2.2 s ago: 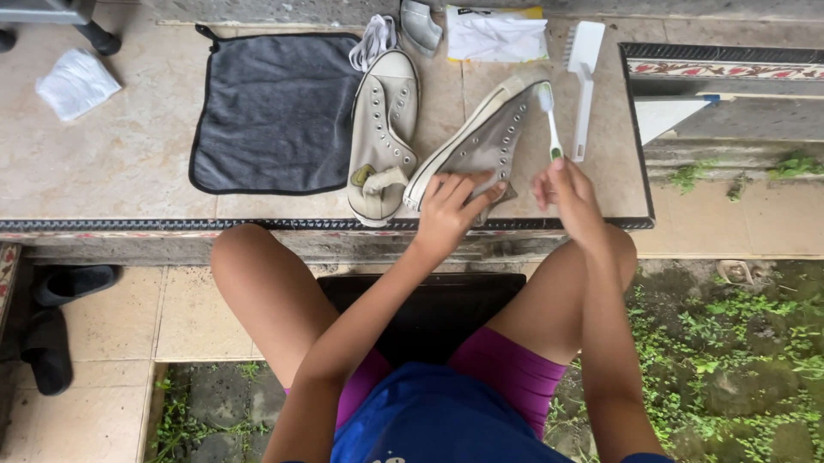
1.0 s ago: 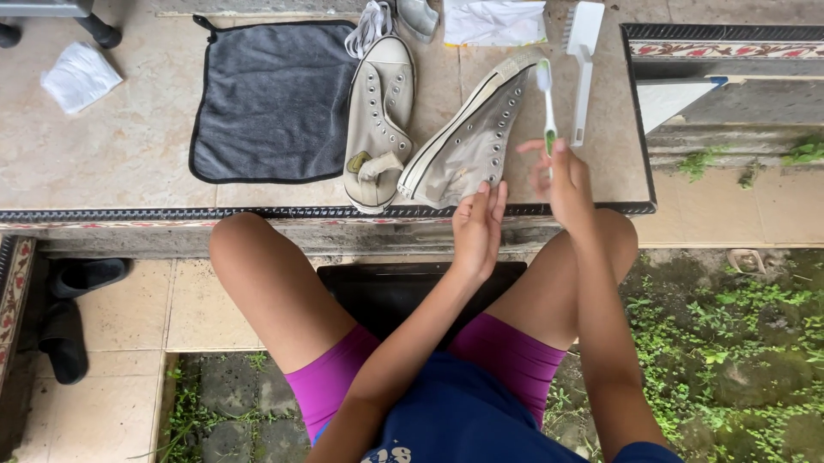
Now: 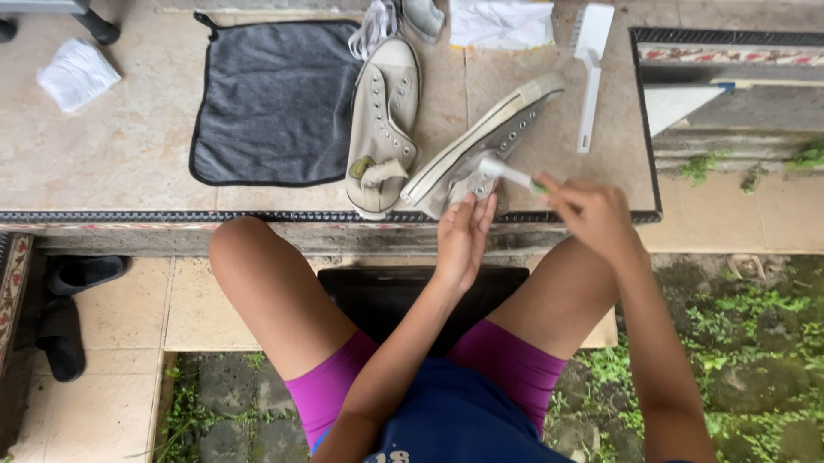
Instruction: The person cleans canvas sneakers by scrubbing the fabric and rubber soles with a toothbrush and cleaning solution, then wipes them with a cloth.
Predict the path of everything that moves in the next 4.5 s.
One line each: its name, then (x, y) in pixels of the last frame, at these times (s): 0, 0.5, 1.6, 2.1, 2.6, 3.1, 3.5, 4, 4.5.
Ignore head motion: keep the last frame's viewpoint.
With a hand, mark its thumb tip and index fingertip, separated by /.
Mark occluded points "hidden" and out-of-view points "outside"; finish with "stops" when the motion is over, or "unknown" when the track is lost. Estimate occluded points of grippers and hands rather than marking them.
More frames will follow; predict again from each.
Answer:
beige high-top canvas sneaker: (479, 147) (480, 149) (480, 154) (481, 158) (484, 161) stops
white and green toothbrush: (529, 183) (526, 192) (522, 190) (553, 162) (546, 178) (534, 192) (563, 177) (549, 187) (544, 210)
left hand: (469, 196)/(476, 208) (470, 198)/(476, 210) (465, 196)/(479, 209) (471, 202)/(482, 219) (473, 204)/(483, 223) (481, 202)/(490, 220) (488, 211)/(497, 226) (490, 212)/(501, 222) (484, 209)/(493, 220)
right hand: (545, 197)/(536, 192) (546, 202)/(531, 187) (547, 205)/(529, 194) (569, 182)/(561, 167) (557, 196)/(553, 191) (553, 213)/(541, 199) (583, 191)/(571, 179) (573, 199)/(561, 189) (566, 223)/(558, 218)

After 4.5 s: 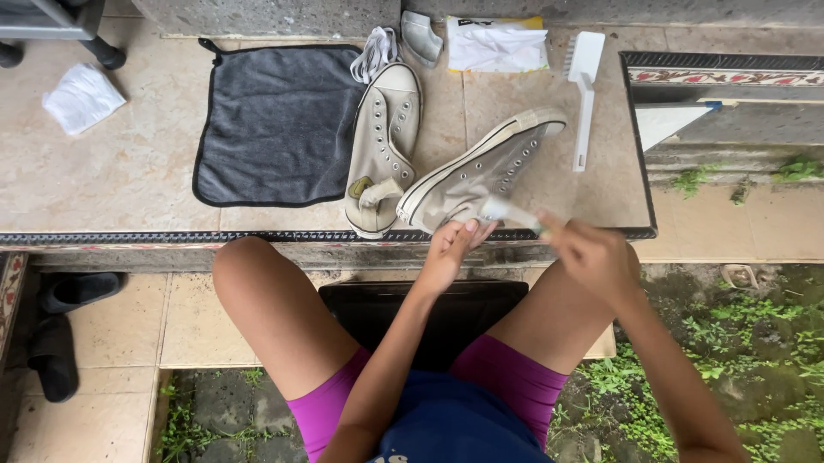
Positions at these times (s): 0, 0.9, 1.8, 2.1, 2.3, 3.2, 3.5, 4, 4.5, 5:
beige high-top canvas sneaker: (475, 175) (468, 169) (466, 165) (462, 164) (458, 160) (456, 166) (458, 167) (465, 166) (465, 165) (471, 169)
white and green toothbrush: (530, 223) (519, 210) (512, 213) (506, 200) (494, 225) (497, 223) (494, 223) (516, 172) (529, 141) (523, 166)
left hand: (471, 221)/(481, 232) (465, 211)/(477, 224) (467, 205)/(480, 218) (465, 204)/(478, 219) (458, 201)/(469, 213) (452, 199)/(466, 213) (455, 204)/(472, 214) (468, 211)/(490, 212) (461, 212)/(474, 226) (469, 215)/(477, 229)
right hand: (552, 235)/(545, 230) (539, 231)/(529, 210) (521, 240)/(520, 212) (520, 228)/(515, 201) (501, 252)/(500, 227) (507, 245)/(504, 220) (507, 246)/(503, 222) (525, 190)/(522, 184) (546, 153)/(538, 149) (540, 174)/(531, 173)

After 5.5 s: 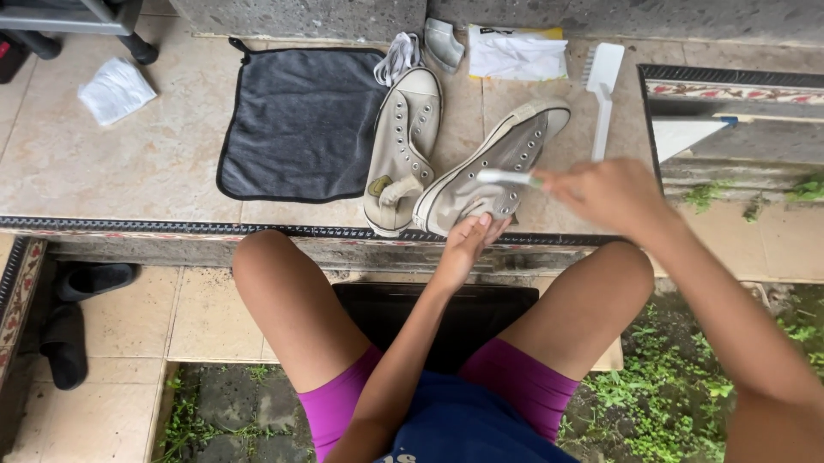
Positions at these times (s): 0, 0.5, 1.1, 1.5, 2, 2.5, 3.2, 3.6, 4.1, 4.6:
beige high-top canvas sneaker: (488, 172) (485, 171) (488, 170) (492, 174) (489, 177) (490, 174) (492, 176) (473, 152) stops
white and green toothbrush: (528, 180) (517, 183) (556, 148) (566, 143) (542, 182) (563, 167) (569, 128) (538, 99) (509, 171) (506, 151)
left hand: (483, 216)/(492, 229) (485, 211)/(496, 223) (487, 217)/(496, 229) (496, 227)/(482, 251) (488, 224)/(497, 239) (486, 223)/(500, 232) (480, 185)/(472, 176) (473, 164)/(482, 120) (449, 153)/(464, 121) (462, 172)/(468, 114)
right hand: (546, 192)/(538, 189) (538, 195)/(528, 188) (564, 160)/(583, 166) (576, 153)/(594, 167) (573, 200)/(568, 201) (573, 190)/(571, 175) (513, 163)/(548, 156) (491, 147)/(525, 133) (522, 179)/(522, 175) (512, 158)/(513, 150)

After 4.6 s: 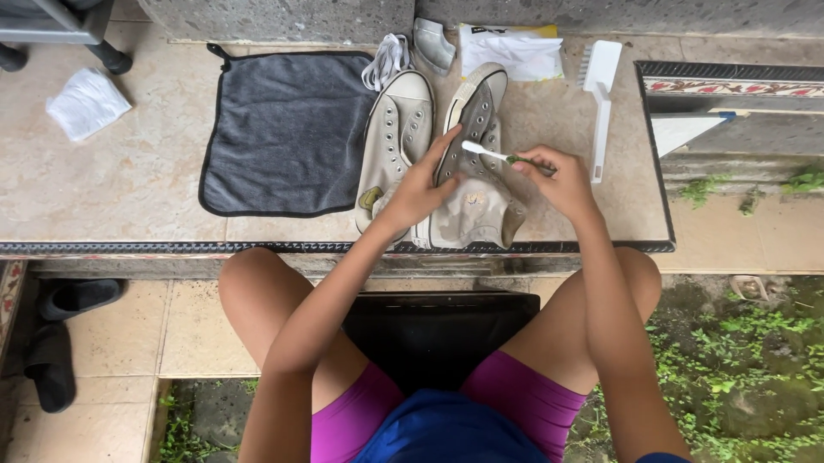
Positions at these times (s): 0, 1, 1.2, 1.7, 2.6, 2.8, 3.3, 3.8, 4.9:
beige high-top canvas sneaker: (470, 165) (481, 173) (489, 178) (495, 188) (492, 190) (491, 194) (494, 187) (496, 183) (488, 183)
white and green toothbrush: (506, 158) (521, 154) (530, 169) (537, 174) (525, 195) (542, 164) (546, 151) (550, 141) (516, 177)
left hand: (462, 184)/(468, 124) (454, 182)/(455, 131) (456, 182)/(457, 131) (462, 186)/(469, 135) (454, 191)/(467, 149) (458, 194)/(467, 150) (460, 191)/(466, 147) (456, 186)/(463, 144) (450, 181)/(457, 143)
right hand: (513, 166)/(513, 157) (541, 168)/(535, 165) (542, 191)/(540, 191) (562, 183)/(552, 178) (543, 203)/(548, 205) (559, 172)/(565, 169) (561, 158)/(562, 157) (565, 147)/(568, 150) (535, 189)/(532, 184)

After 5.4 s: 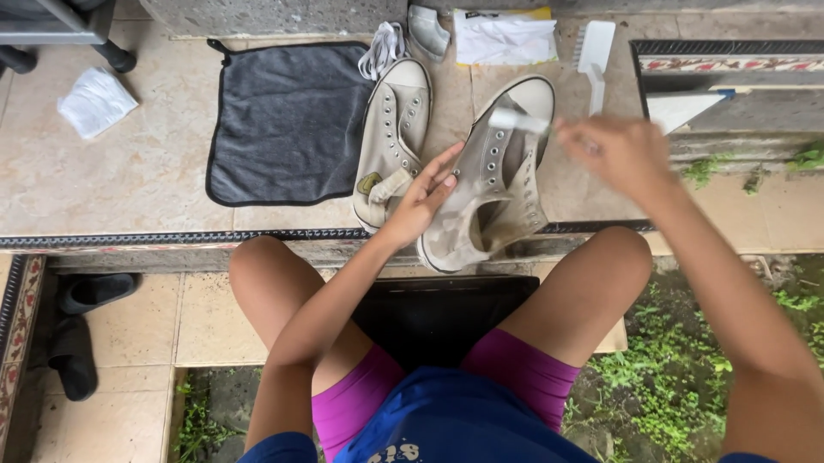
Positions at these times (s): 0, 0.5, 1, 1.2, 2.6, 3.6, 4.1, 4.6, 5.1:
beige high-top canvas sneaker: (489, 180) (485, 176) (489, 182) (489, 176) (493, 184) (500, 187) (501, 191) (494, 193) (528, 186)
white and green toothbrush: (546, 126) (546, 119) (545, 148) (560, 163) (574, 178) (587, 170) (608, 156) (590, 135) (630, 112)
left hand: (453, 175)/(461, 139) (449, 172)/(458, 138) (458, 176)/(463, 147) (462, 171)/(463, 143) (460, 225)/(443, 203) (473, 254)/(454, 221) (480, 257)/(456, 215) (484, 266)/(497, 260) (506, 278)/(480, 220)
right hand: (561, 139)/(567, 138) (560, 131)/(567, 130) (541, 170)/(541, 178) (519, 194)/(537, 181) (539, 180)/(548, 163) (528, 186)/(554, 167) (560, 140)/(588, 140) (563, 134)/(543, 121) (548, 137)/(583, 104)

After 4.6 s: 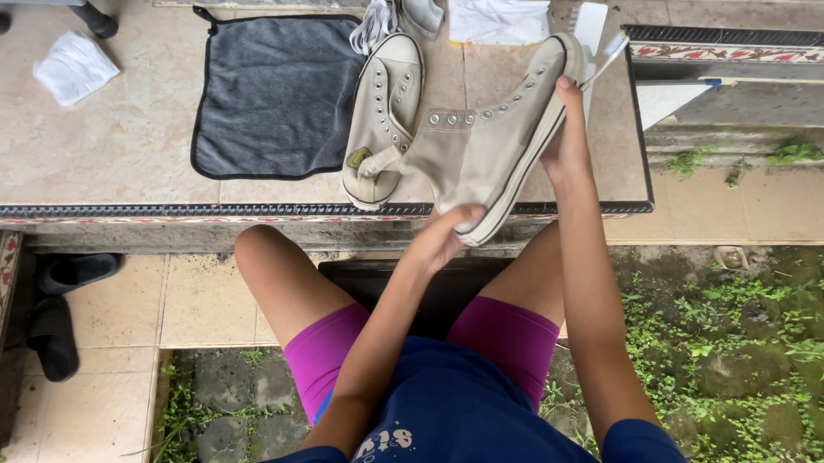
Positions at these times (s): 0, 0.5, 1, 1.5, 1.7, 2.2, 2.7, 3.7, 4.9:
beige high-top canvas sneaker: (492, 144) (526, 133) (528, 134) (524, 115) (521, 114) (493, 127) (480, 137) (470, 148) (469, 138)
white and green toothbrush: (586, 84) (625, 56) (613, 50) (598, 44) (587, 44) (550, 60) (533, 69) (443, 16) (442, 1)
left hand: (481, 215)/(493, 212) (503, 227)/(479, 167) (502, 243)/(471, 153) (488, 195)/(474, 148) (483, 195)/(472, 149) (485, 153)/(458, 120) (484, 137)/(453, 128) (475, 140)/(460, 133) (471, 132)/(455, 130)
right hand: (561, 80)/(541, 74) (547, 80)/(580, 53) (525, 70)/(593, 31) (542, 78)/(555, 37) (522, 101)/(546, 40) (483, 110)/(507, 62) (479, 93)/(505, 83) (449, 17)/(448, 21) (446, 7)/(446, 12)

